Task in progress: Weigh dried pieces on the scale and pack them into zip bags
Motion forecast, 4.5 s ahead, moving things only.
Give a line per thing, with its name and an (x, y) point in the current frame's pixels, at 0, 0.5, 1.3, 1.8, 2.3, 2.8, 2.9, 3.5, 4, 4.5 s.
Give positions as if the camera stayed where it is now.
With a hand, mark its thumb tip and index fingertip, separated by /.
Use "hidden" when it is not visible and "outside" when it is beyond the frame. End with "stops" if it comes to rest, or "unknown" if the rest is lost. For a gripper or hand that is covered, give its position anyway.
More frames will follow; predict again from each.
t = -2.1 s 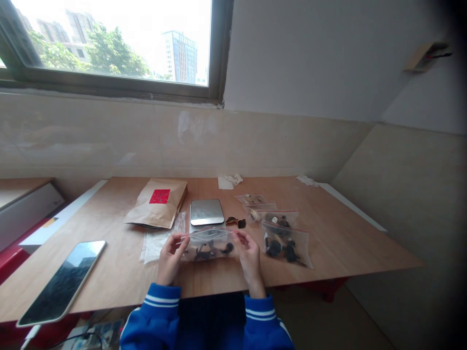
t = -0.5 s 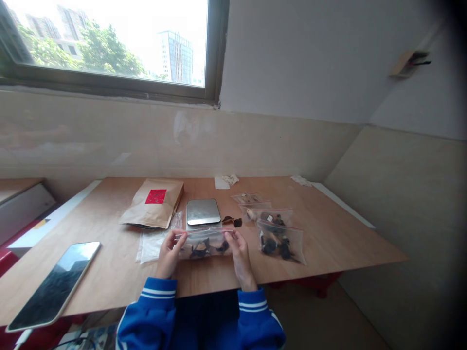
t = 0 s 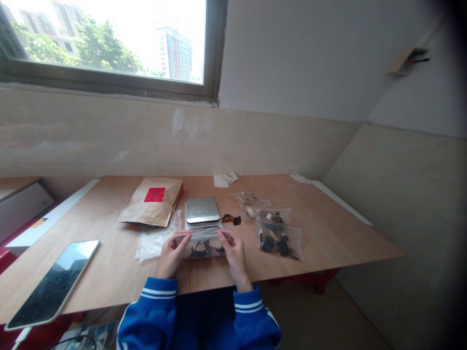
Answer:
filled clear zip bag: (204, 243) (204, 245) (205, 249) (205, 249) (204, 252) (205, 252) (206, 252) (204, 252) (204, 250) (198, 251)
left hand: (190, 237)/(191, 233) (189, 239)/(188, 236) (195, 241)/(194, 240) (194, 244)/(194, 241) (199, 250)/(200, 248) (199, 247)/(199, 248) (200, 247)/(200, 249) (202, 250)/(202, 250) (197, 244)/(196, 244) (182, 240)/(193, 244)
right hand: (220, 234)/(218, 231) (221, 236)/(219, 235) (216, 241)/(215, 240) (216, 243)/(216, 243) (211, 248)/(209, 246) (211, 245)/(211, 247) (212, 245)/(210, 245) (207, 250)/(206, 248) (210, 242)/(205, 244) (211, 240)/(203, 247)

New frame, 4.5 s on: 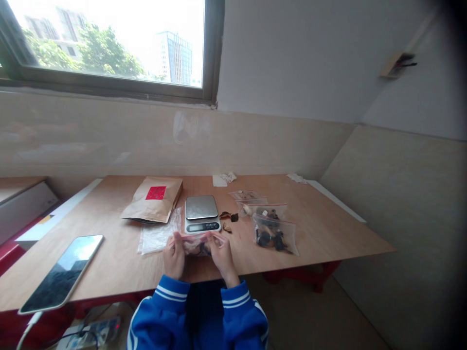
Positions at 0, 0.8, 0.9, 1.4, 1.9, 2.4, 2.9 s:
filled clear zip bag: (196, 244) (197, 246) (210, 241) (229, 197) stops
bunch of dark dried peel: (229, 216) (229, 216) (229, 216) (229, 216) (226, 215) (202, 202) (201, 205)
left hand: (181, 234)/(192, 238) (164, 233)/(187, 239) (154, 234)/(178, 239) (134, 237)/(157, 240) (128, 237)/(149, 241) (129, 238)/(146, 242) (131, 242)/(129, 237)
right hand: (209, 233)/(201, 241) (229, 224)/(216, 239) (246, 220)/(232, 231) (248, 175)/(242, 187) (229, 218)/(222, 215) (206, 201)/(199, 201) (231, 227)/(226, 221)

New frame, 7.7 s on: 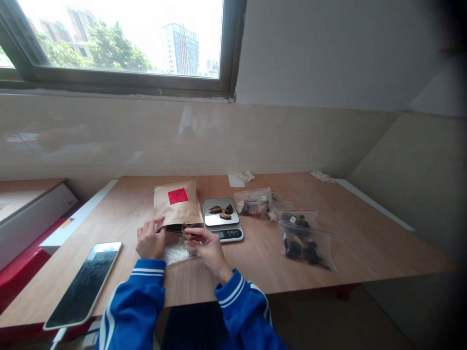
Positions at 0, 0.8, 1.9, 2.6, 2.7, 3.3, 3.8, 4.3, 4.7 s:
handful of dried peel: (188, 236) (216, 215) stops
rounded dried peel piece: (191, 249) (191, 249) (191, 249) (191, 249) (191, 249) (191, 249) (189, 242) (224, 197) (224, 199)
right hand: (186, 242)/(186, 230) (222, 209)/(218, 200) (237, 217)/(231, 214) (229, 223)/(220, 219) (229, 223)/(220, 218) (200, 256)/(195, 251) (195, 250)/(185, 248) (227, 199)/(221, 197) (217, 204)/(209, 202)

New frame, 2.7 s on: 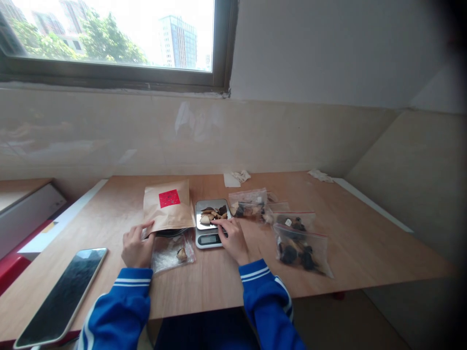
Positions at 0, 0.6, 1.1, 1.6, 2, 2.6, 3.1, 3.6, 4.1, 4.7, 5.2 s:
rounded dried peel piece: (182, 255) (182, 255) (177, 249) (217, 199) (217, 201) stops
right hand: (222, 228)/(212, 223) (189, 264)/(184, 258) (184, 257)/(173, 255) (220, 201)/(214, 199) (208, 208)/(200, 206) (163, 237)/(156, 234) (168, 229)/(161, 224) (165, 239)/(162, 233) (168, 240)/(166, 235) (173, 240)/(172, 243) (188, 241)/(184, 240)

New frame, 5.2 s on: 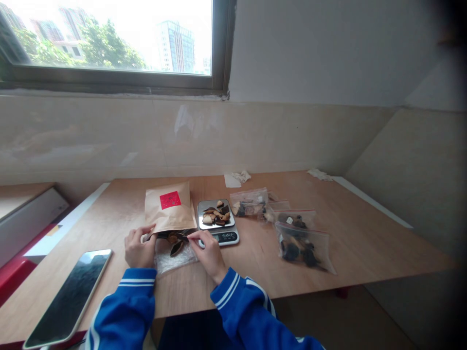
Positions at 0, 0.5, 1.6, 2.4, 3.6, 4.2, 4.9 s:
dark oval dried peel piece: (177, 249) (177, 249) (177, 249) (177, 249) (177, 249) (180, 255) (253, 223)
small brown dried peel piece: (172, 238) (172, 238) (170, 243) hidden (208, 223) stops
left hand: (154, 229)/(153, 227) (154, 229)/(153, 225) (155, 229)/(153, 227) (154, 229)/(153, 227) (155, 230)/(153, 227) (154, 230)/(152, 226) (157, 239)/(158, 230)
right hand: (191, 241)/(187, 239) (214, 201)/(210, 199) (174, 250)/(166, 246) (170, 256)/(161, 258) (210, 234)/(201, 230) (179, 267)/(172, 263) (257, 229)/(247, 225)

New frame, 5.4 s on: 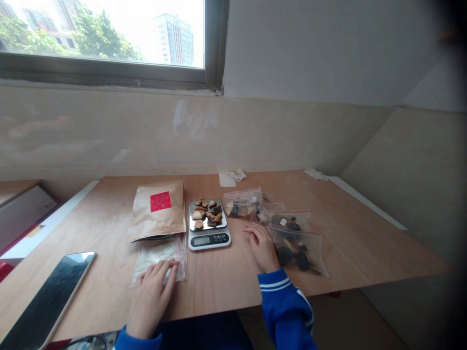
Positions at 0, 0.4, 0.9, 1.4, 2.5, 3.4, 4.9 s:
stack of empty zip bags: (161, 262) (157, 271) (153, 276) stops
single clear zip bag: hidden hidden (166, 258) (168, 247) (173, 225) (175, 227) (169, 226)
clump of curled dried peel: (215, 219) (215, 219) (215, 219) (215, 219) (211, 219) (195, 201) (172, 226)
left hand: (176, 271)/(179, 265) (178, 262)/(177, 248) (169, 260)/(164, 258) (157, 253)/(151, 259) (166, 232)/(164, 233) (167, 233)/(163, 233) (151, 235)/(152, 231)
right hand: (254, 234)/(244, 232) (253, 236)/(243, 237) (227, 250)/(220, 244) (201, 248)/(206, 239) (208, 222)/(205, 214) (195, 198)/(190, 196) (191, 224)/(190, 211)

